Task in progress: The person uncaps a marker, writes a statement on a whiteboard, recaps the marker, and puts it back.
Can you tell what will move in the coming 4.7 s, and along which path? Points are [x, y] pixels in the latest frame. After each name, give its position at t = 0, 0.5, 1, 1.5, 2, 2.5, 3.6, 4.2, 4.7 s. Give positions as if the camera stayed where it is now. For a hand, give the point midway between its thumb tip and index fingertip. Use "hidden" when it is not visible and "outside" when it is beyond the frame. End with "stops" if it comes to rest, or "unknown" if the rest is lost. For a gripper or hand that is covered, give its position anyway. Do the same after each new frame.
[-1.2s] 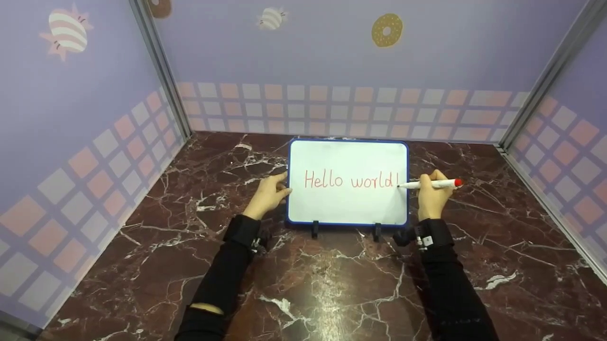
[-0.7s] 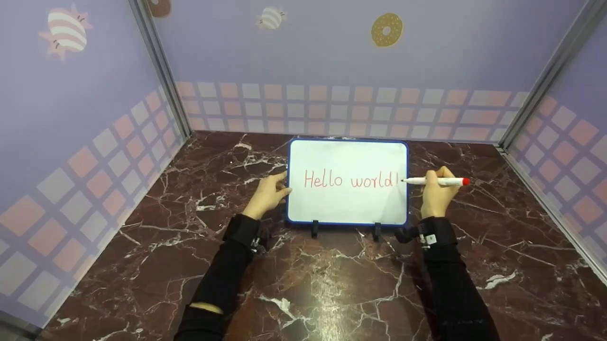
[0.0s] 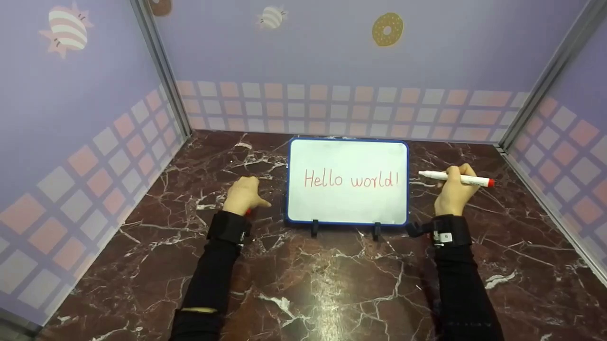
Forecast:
white marker with red end: [458, 178] [458, 178] [456, 179] [432, 178] [390, 183] [376, 188] [369, 191] [354, 179] [352, 182]
red marker cap: [249, 212] [250, 202] [251, 192] [282, 173] [321, 189] [333, 196] [335, 197] [319, 183] [323, 185]
left hand: [262, 192] [249, 200] [246, 188] [283, 171] [321, 188] [334, 193] [337, 195] [320, 181] [321, 182]
right hand: [448, 170] [448, 170] [446, 170] [423, 169] [380, 177] [367, 182] [355, 185] [362, 166] [340, 180]

